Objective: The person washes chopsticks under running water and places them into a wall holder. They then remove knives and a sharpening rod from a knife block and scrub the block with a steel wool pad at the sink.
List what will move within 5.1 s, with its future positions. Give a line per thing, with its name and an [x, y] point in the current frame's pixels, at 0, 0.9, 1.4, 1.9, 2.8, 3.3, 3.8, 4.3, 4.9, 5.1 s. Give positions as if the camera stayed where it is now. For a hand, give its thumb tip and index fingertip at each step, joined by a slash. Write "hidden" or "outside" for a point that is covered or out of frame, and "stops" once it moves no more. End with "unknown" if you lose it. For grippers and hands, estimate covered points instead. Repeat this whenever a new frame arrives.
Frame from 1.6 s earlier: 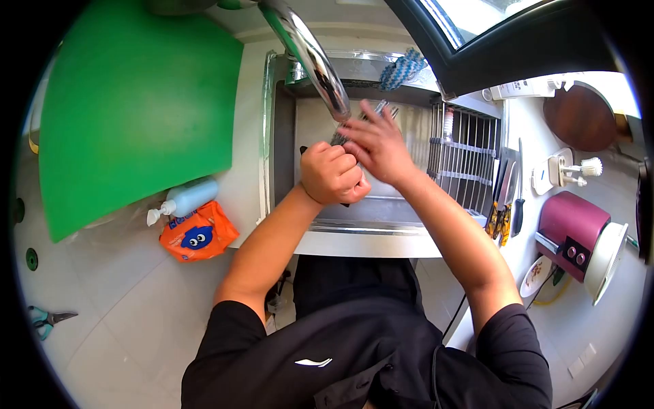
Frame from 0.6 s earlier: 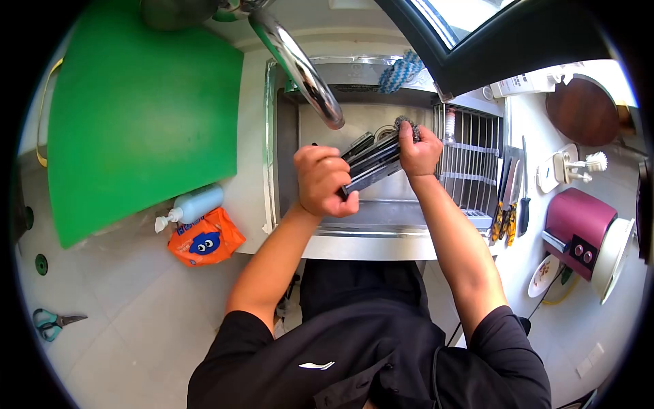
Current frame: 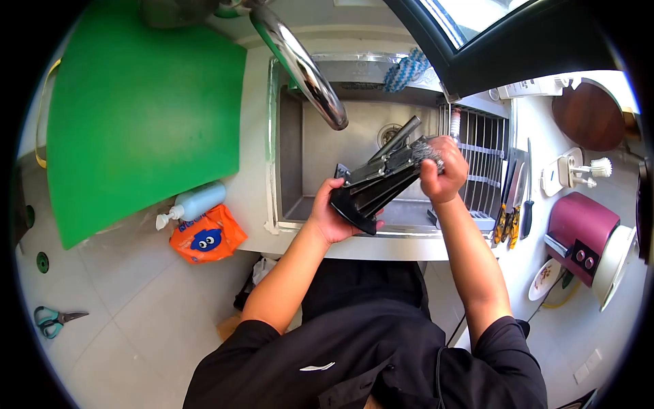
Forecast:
black knife block with steel tube: [380, 182] [347, 156] [359, 171] [358, 173] [356, 170] [364, 172] [356, 165] [363, 164] [327, 159] [320, 160]
steel wool pad: [427, 153] [389, 147] [346, 154] [358, 155] [379, 156] [367, 157] [394, 150] [403, 167] [364, 165] [360, 168]
left hand: [337, 172]/[376, 180] [335, 188]/[305, 149] [346, 197]/[319, 149] [343, 197]/[328, 146] [329, 195]/[329, 142] [336, 194]/[341, 144] [325, 188]/[318, 136] [336, 184]/[329, 140] [310, 185]/[291, 143] [301, 188]/[281, 144]
right hand: [421, 155]/[430, 154] [386, 147]/[386, 137] [339, 132]/[340, 120] [355, 144]/[339, 112] [367, 147]/[371, 127] [349, 146]/[353, 125] [382, 134]/[385, 120] [399, 163]/[400, 158] [363, 172]/[364, 149] [360, 170]/[365, 170]

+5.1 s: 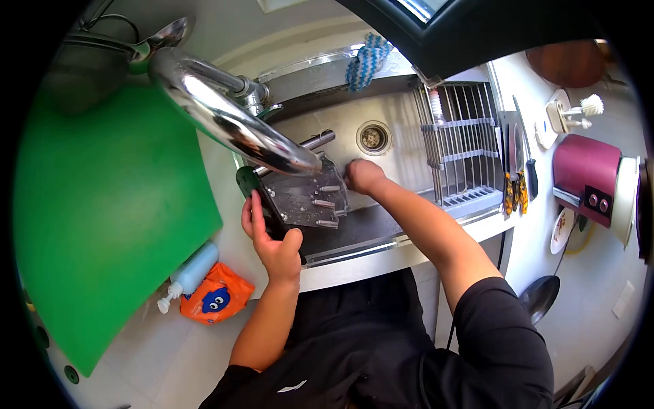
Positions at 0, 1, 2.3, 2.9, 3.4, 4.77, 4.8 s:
black knife block with steel tube: [301, 194] [331, 179] [357, 151] [357, 147] [373, 156] [359, 169] [360, 168]
steel wool pad: [347, 178] [464, 179] stops
left hand: [291, 231]/[254, 190] [315, 184]/[285, 166] [343, 150]/[305, 135] [347, 158]/[310, 150] [341, 152]/[334, 143] [369, 150]/[349, 150] [372, 151]/[348, 150]
right hand: [348, 182]/[353, 179] [273, 123]/[275, 127] [396, 165]/[386, 176] [363, 144]/[358, 144] [366, 159]/[378, 161] [378, 172]/[373, 157] [378, 173]/[374, 157]

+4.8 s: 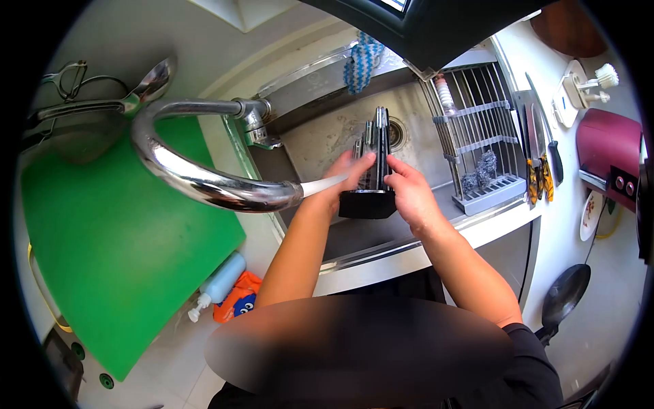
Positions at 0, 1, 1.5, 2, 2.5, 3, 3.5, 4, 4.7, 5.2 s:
black knife block with steel tube: [370, 172] [334, 187] [336, 198] [363, 185] [376, 166] [372, 150] [366, 154] [360, 158] [363, 153] [366, 153]
left hand: [379, 154]/[359, 152] [332, 161]/[332, 165] [315, 165]/[340, 170] [336, 149]/[362, 158] [347, 146]/[375, 139] [313, 165]/[328, 159] [331, 174]/[329, 172] [329, 176]/[305, 173] [335, 158]/[345, 157] [325, 162]/[358, 161]
right hand: [387, 176]/[383, 158] [338, 167]/[360, 148] [324, 151]/[339, 139] [380, 144]/[372, 151] [408, 164]/[410, 154] [370, 177]/[373, 166] [340, 185]/[338, 169] [324, 173]/[337, 142] [382, 188]/[376, 173] [376, 170]/[375, 171]

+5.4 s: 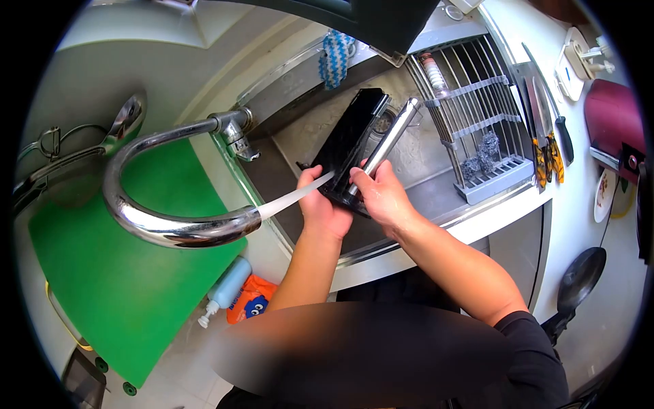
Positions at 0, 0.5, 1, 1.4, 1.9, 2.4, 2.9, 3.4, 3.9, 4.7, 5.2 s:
black knife block with steel tube: [356, 148] [376, 148] [358, 149] [349, 161] [353, 154] [349, 153] [336, 159] [321, 162] [322, 164] [329, 159] [331, 148]
left hand: [315, 167]/[346, 154] [348, 176]/[350, 156] [352, 168]/[336, 146] [334, 139]/[326, 127] [345, 147]/[337, 138] [344, 152]/[333, 130] [352, 232]/[295, 177] [332, 205]/[294, 171] [335, 212]/[294, 177] [339, 207]/[299, 180] [338, 198]/[298, 172]
right hand: [353, 170]/[360, 166] [364, 165]/[371, 165] [353, 172]/[356, 170] [347, 181]/[348, 180] [356, 162]/[349, 169] [348, 163]/[344, 167] [328, 157]/[323, 168] [332, 192]/[325, 176] [330, 198]/[318, 190] [338, 198]/[327, 184] [346, 192]/[334, 175]

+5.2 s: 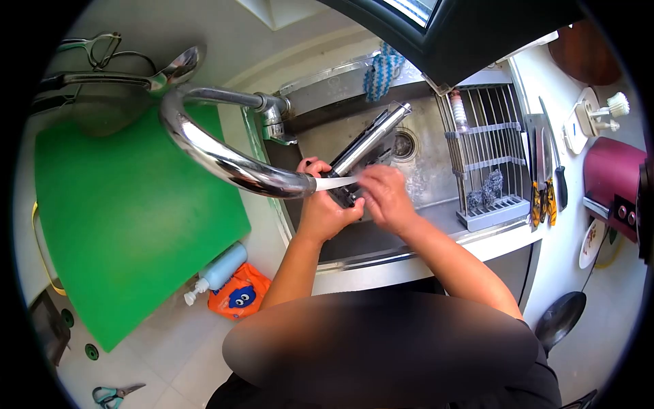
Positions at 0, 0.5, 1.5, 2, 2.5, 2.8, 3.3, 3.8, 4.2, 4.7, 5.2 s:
black knife block with steel tube: [363, 153] [365, 165] [362, 169] [346, 183] [343, 186] [357, 183] [386, 172] [381, 164] [382, 168] [371, 170] [341, 179]
left hand: [358, 201]/[329, 167] [361, 208]/[324, 170] [357, 198]/[328, 168] [335, 185]/[312, 168] [329, 191]/[310, 181] [342, 186]/[320, 174] [378, 147]/[353, 146] [383, 169]/[365, 137] [364, 135]/[338, 138] [345, 159]/[325, 158] [327, 173]/[290, 188]
right hand: [366, 196]/[360, 178] [376, 193]/[371, 181] [368, 184]/[366, 178] [352, 172]/[357, 169] [355, 173]/[356, 168] [377, 177]/[373, 166] [390, 192]/[393, 171] [388, 173]/[391, 157] [380, 179]/[385, 158] [352, 178]/[351, 164] [356, 165]/[359, 158]

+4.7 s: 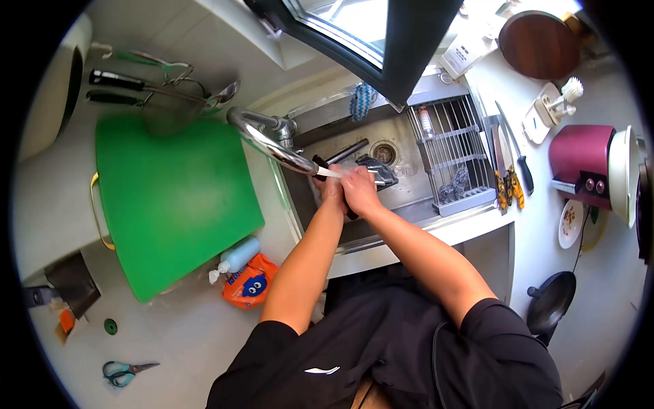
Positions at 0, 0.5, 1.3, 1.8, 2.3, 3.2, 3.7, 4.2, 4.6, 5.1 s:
black knife block with steel tube: [358, 172] [336, 180] [365, 174] [358, 174] [340, 188] [371, 177] [366, 166] [354, 164] stops
left hand: [338, 164]/[323, 166] [325, 174]/[297, 189] [353, 153]/[359, 163] [366, 198]/[332, 153] [343, 220]/[330, 176] [349, 181]/[338, 173] [348, 162]/[354, 156] [336, 167]/[337, 156] [338, 166]/[340, 156] [344, 157]/[335, 152]
right hand: [343, 175]/[342, 167] [347, 169]/[350, 165] [373, 181]/[369, 179] [379, 174]/[373, 174] [340, 165]/[338, 167] [375, 144]/[378, 150] [348, 184]/[352, 175] [340, 183]/[341, 179] [343, 181]/[343, 177] [342, 189]/[341, 181]

